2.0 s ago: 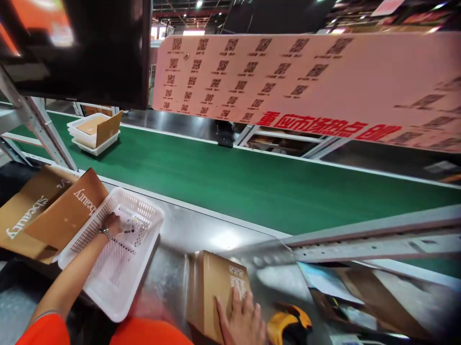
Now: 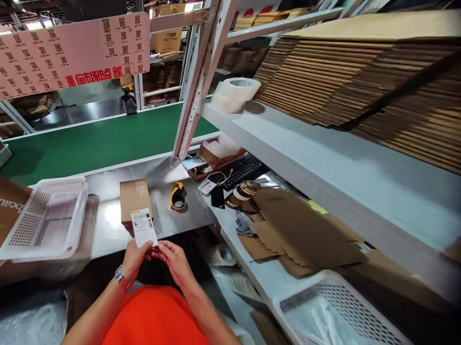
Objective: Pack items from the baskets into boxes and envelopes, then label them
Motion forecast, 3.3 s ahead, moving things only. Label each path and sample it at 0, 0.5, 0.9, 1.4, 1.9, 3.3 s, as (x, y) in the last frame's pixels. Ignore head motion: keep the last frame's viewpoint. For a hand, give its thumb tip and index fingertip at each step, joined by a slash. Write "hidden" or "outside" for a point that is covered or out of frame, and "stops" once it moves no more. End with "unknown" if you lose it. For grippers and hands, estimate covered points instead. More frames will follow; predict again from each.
white shipping label: (144, 228) (162, 240) (194, 253) (203, 279) (192, 273) (141, 202)
white label backing paper: hidden hidden hidden (236, 298) outside hidden
left hand: (155, 241)/(153, 243) (175, 254)/(171, 256) (190, 265)/(190, 266) (190, 267)/(188, 266) (182, 261)/(181, 261) (114, 219)/(119, 226)
right hand: (158, 243)/(154, 245) (177, 258)/(170, 258) (191, 261)/(185, 266) (260, 304)/(244, 305) outside (148, 206)/(153, 208)

